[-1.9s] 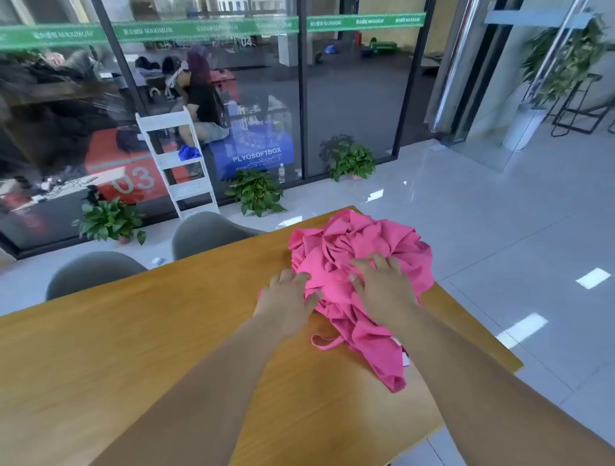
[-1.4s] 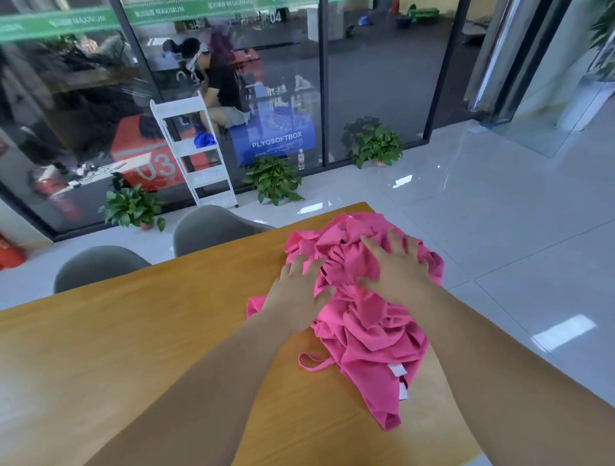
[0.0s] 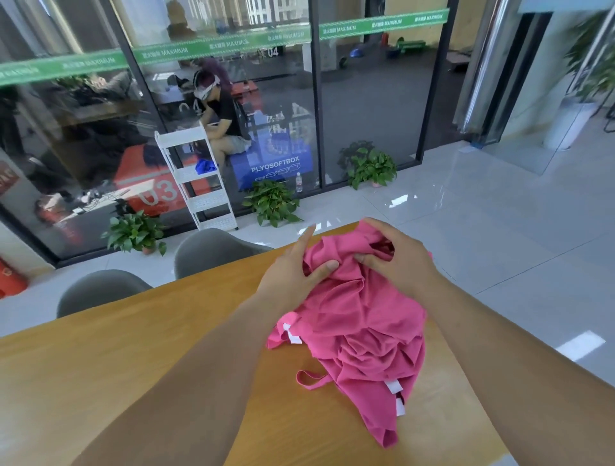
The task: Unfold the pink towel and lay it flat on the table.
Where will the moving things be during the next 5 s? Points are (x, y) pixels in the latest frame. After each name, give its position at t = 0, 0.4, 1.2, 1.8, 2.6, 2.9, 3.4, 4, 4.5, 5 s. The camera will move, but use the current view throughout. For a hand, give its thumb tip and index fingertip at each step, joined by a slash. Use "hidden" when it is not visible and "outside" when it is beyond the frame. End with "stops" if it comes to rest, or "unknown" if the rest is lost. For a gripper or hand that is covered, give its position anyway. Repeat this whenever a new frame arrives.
pink towel: (351, 283) (278, 316) outside outside outside outside outside outside outside outside
left hand: (338, 262)/(313, 224) (237, 257)/(210, 212) outside outside outside/(40, 459) outside outside outside (15, 446)/(32, 407) outside/(5, 427)
right hand: (359, 258)/(364, 222) (255, 252)/(272, 209) outside outside (100, 457)/(91, 421) outside outside (73, 342)/(65, 344) (32, 453)/(65, 407) (102, 413)/(110, 413)

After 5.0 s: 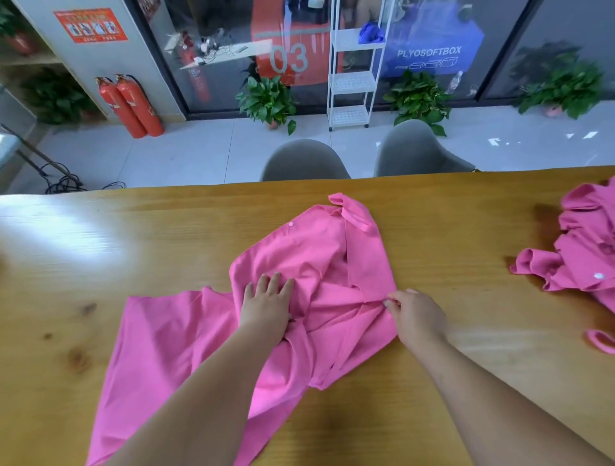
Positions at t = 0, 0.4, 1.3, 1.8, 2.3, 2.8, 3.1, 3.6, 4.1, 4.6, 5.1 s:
pink towel: (274, 327) (267, 330) (240, 337) (248, 338) (255, 354) (271, 395) (286, 447) (334, 442) (341, 424) (341, 419) (330, 383)
left hand: (291, 309)/(289, 274) (292, 327)/(296, 291) (236, 349)/(264, 334) (269, 405)/(281, 385) (250, 450)/(266, 428) outside/(279, 461) outside/(395, 432) outside outside/(354, 446) (367, 434)/(341, 380) (341, 322)/(324, 288)
right hand: (390, 297)/(387, 297) (425, 293)/(418, 295) (433, 358)/(419, 346) (369, 390)/(364, 363) (400, 403)/(386, 391) (459, 419)/(460, 415) (482, 453)/(481, 445) (499, 441)/(504, 443) outside/(475, 435) (428, 421)/(420, 375) (379, 316)/(381, 287)

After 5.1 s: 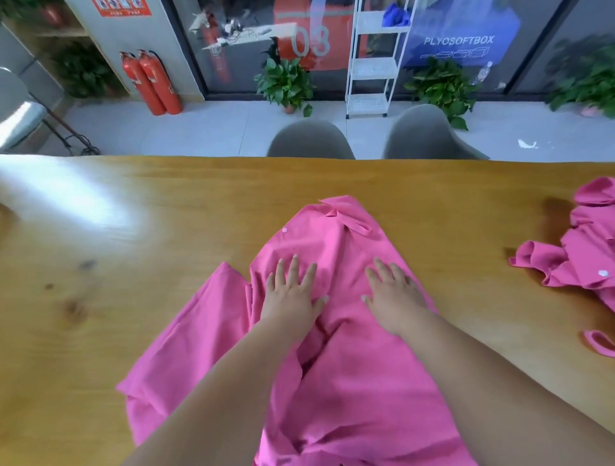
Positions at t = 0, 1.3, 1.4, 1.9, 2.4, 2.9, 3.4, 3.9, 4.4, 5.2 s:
pink towel: (307, 351) (342, 303) (341, 302) (353, 288) (351, 284) (368, 246) (374, 242) (344, 270) (367, 293) (407, 316)
left hand: (324, 293)/(311, 259) (351, 254)/(333, 218) (351, 256)/(333, 216) (354, 265)/(345, 213) (349, 245)/(316, 217) (353, 205)/(341, 171) (361, 174)/(356, 146) (360, 273)/(351, 246) (354, 356)/(342, 306) (321, 407)/(321, 347)
right hand: (363, 292)/(370, 264) (404, 246)/(392, 231) (403, 231)/(394, 221) (417, 209)/(414, 198) (394, 241)/(415, 219) (421, 200)/(434, 184) (427, 182)/(444, 166) (400, 304)/(426, 280) (423, 352)/(448, 313) (414, 409)/(416, 357)

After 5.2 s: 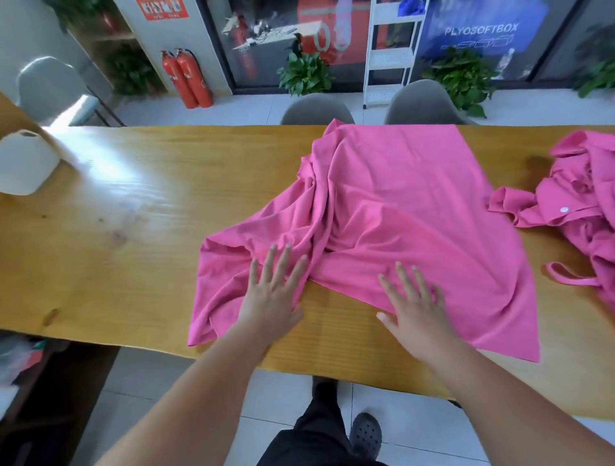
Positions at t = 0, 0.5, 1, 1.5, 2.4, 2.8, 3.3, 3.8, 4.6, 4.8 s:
pink towel: (375, 235) (373, 234) (358, 219) (346, 208) (331, 205) (330, 196) (313, 192) (331, 214) (382, 281) (382, 274)
left hand: (302, 307)/(302, 256) (274, 278)/(275, 243) (267, 249)/(256, 209) (228, 198)/(230, 173) (253, 258)/(247, 233) (200, 218)/(198, 213) (206, 184)/(212, 161) (293, 276)/(286, 256) (317, 351)/(313, 340) (271, 342)/(271, 323)
right hand: (378, 312)/(383, 272) (361, 301)/(378, 281) (318, 265)/(322, 260) (347, 232)/(345, 221) (298, 240)/(301, 238) (328, 216)/(331, 221) (288, 229)/(292, 232) (376, 269)/(399, 254) (429, 323)/(459, 319) (387, 309)/(408, 296)

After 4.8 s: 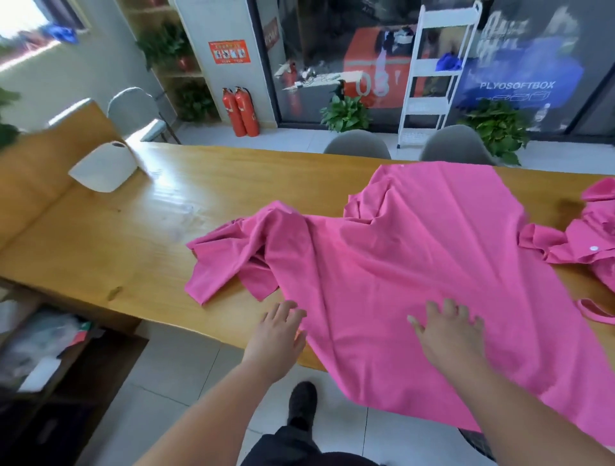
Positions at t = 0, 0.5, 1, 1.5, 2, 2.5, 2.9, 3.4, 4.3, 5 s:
pink towel: (408, 283) (349, 259) (317, 236) (306, 250) (304, 276) (303, 257) (311, 246) (281, 228) (315, 253) (301, 245)
left hand: (302, 334)/(303, 318) (225, 297)/(222, 270) (182, 247)/(204, 224) (165, 247)/(176, 246) (178, 289)/(180, 280) (217, 228)/(223, 215) (238, 224)/(245, 217) (220, 219)/(221, 213) (247, 239)/(251, 242) (229, 247)/(230, 233)
right hand: (411, 317)/(432, 309) (274, 296)/(279, 269) (289, 248)/(292, 256) (261, 282)/(270, 299) (246, 307)/(261, 320) (259, 236)/(265, 222) (266, 236)/(266, 215) (252, 215)/(254, 205) (267, 230)/(273, 236) (262, 231)/(265, 226)

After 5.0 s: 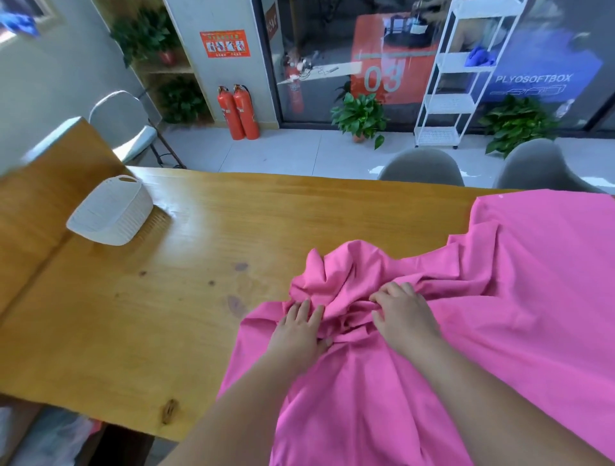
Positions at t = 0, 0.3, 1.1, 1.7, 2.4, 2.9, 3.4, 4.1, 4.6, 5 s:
pink towel: (442, 336) (422, 335) (316, 274) (267, 229) (262, 227) (272, 253) (278, 301) (293, 337) (313, 344) (322, 328)
left hand: (334, 337)/(317, 306) (311, 320)/(296, 293) (225, 248)/(227, 231) (198, 218)/(196, 200) (197, 218)/(196, 203) (198, 253)/(197, 238) (171, 342)/(175, 318) (128, 401)/(126, 364) (192, 394)/(199, 352) (313, 376)/(321, 340)
right hand: (376, 312)/(373, 302) (341, 308)/(344, 277) (253, 246)/(269, 232) (219, 208)/(237, 192) (217, 192)/(231, 175) (223, 256)/(241, 233) (222, 326)/(239, 295) (213, 442)/(233, 392) (263, 453)/(285, 403) (369, 441)/(403, 400)

